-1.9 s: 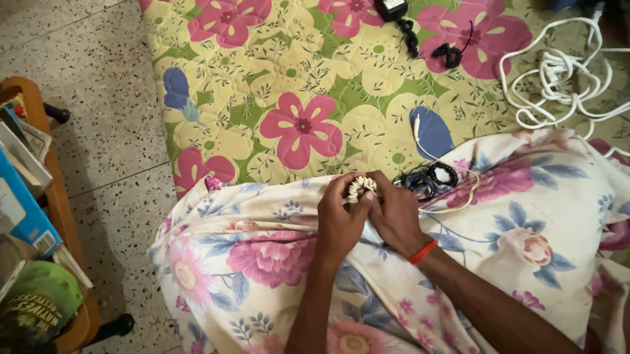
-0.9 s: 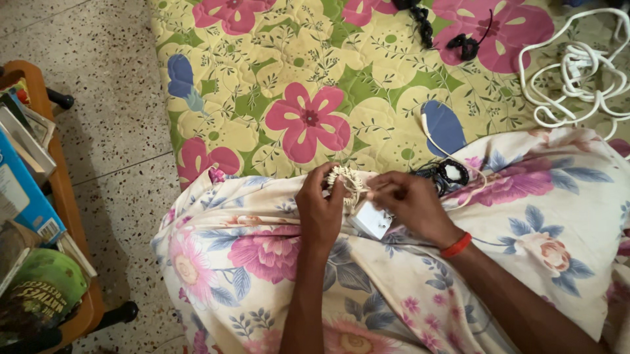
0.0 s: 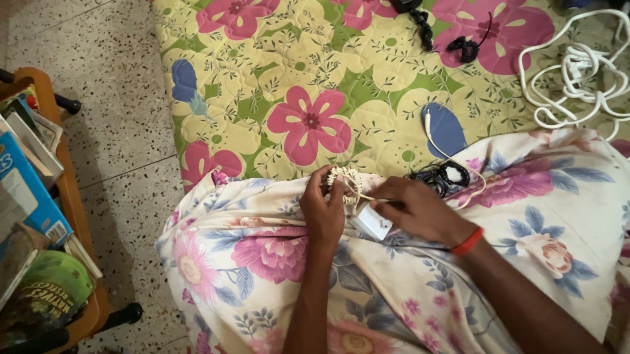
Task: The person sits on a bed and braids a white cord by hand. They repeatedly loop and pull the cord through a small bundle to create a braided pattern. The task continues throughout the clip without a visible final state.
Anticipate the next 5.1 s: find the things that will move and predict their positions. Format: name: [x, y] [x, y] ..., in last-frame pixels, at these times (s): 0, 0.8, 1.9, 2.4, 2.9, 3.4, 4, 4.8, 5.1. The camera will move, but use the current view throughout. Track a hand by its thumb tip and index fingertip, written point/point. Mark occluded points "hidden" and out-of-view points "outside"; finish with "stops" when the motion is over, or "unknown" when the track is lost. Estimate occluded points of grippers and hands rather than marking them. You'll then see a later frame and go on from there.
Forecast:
white coiled charger cord: [345, 184] [353, 184] [354, 181] [370, 190] [372, 202] [372, 215] [374, 222] [359, 206] [358, 203]
left hand: [339, 178]/[335, 167] [345, 177]/[340, 165] [347, 179]/[346, 168] [365, 185]/[369, 174] [373, 190]/[378, 187] [372, 196]/[378, 200] [371, 200]/[377, 201] [360, 189]/[361, 188] [365, 192]/[367, 189]
right hand: [376, 206]/[372, 197] [368, 211]/[366, 207] [364, 202]/[366, 172] [394, 166]/[387, 157] [399, 159]/[394, 143] [422, 139]/[432, 128] [489, 108]/[499, 111] [379, 192]/[377, 152] [384, 191]/[380, 182]

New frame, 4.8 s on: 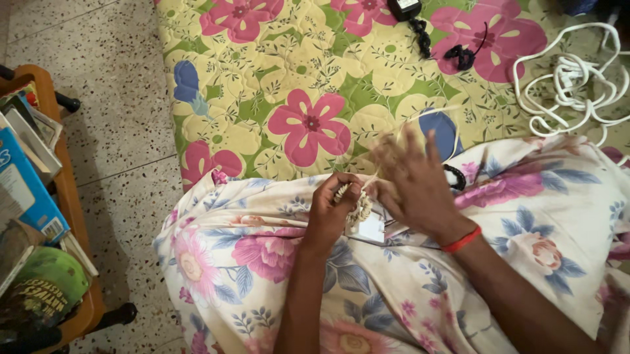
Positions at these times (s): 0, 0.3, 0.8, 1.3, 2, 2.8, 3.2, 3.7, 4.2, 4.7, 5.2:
white coiled charger cord: [358, 204] [357, 201] [358, 184] [360, 186] [361, 193] [347, 195] [356, 197] [353, 206] [358, 208] stops
left hand: [359, 187]/[361, 186] [365, 189]/[366, 186] [358, 179]/[357, 170] [357, 182]/[360, 171] [363, 204]/[361, 179] [344, 190]/[347, 174] [350, 193]/[352, 179] [340, 200]/[345, 185] [345, 202]/[353, 188] [347, 206]/[351, 192] [351, 199]/[351, 189]
right hand: [378, 189]/[377, 150] [383, 188]/[379, 179] [374, 195]/[378, 187] [363, 206]/[360, 210] [363, 198]/[381, 206] [359, 215]/[364, 207] [356, 216]/[356, 206] [364, 201]/[374, 211] [384, 183]/[384, 170] [389, 171]/[391, 177] [411, 143]/[406, 172]

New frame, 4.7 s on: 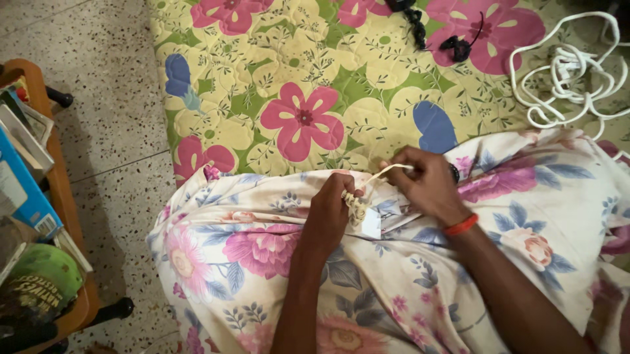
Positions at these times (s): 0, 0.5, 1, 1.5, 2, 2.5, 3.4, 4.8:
white coiled charger cord: [354, 206] [356, 203] [365, 205] [360, 206] [358, 203] [362, 196] [362, 193] [366, 183]
left hand: [345, 202]/[350, 187] [349, 194]/[349, 184] [359, 195]/[361, 186] [348, 200]/[358, 186] [347, 198]/[352, 183] [366, 196]/[358, 176] [365, 182]/[364, 174] [364, 186]/[366, 165]
right hand: [388, 167]/[390, 172] [411, 138]/[405, 168] [444, 120]/[457, 129] [489, 98]/[497, 109] [365, 194]/[358, 176] [380, 176]/[378, 166] [383, 176]/[389, 176] [372, 190]/[373, 182]

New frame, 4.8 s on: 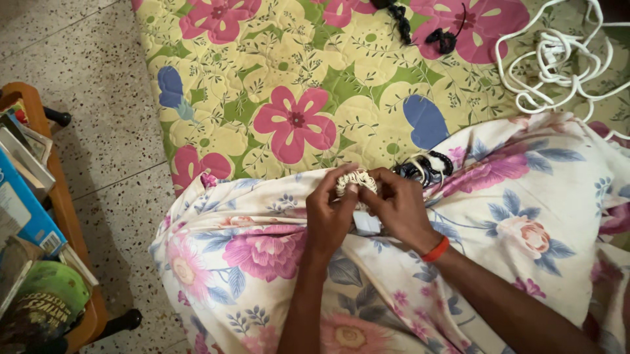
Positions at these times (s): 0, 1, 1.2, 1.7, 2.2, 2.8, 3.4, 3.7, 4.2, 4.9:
white coiled charger cord: [355, 183] [354, 193] [359, 198] [365, 200] [365, 199] [367, 203] [369, 200] [375, 204] [359, 204] [354, 201]
left hand: [353, 186]/[354, 165] [346, 191]/[345, 170] [347, 196]/[346, 176] [353, 199]/[356, 181] [341, 205]/[360, 180] [358, 203]/[369, 184] [355, 203]/[369, 185] [365, 205]/[378, 189] [344, 203]/[361, 183] [339, 200]/[348, 177]
right hand: [361, 189]/[363, 182] [376, 204]/[359, 184] [372, 203]/[359, 190] [371, 196]/[358, 199] [369, 189]/[366, 179] [382, 182]/[370, 176] [383, 165]/[375, 156] [381, 148]/[374, 144] [454, 109]/[466, 92] [372, 183]/[365, 176]

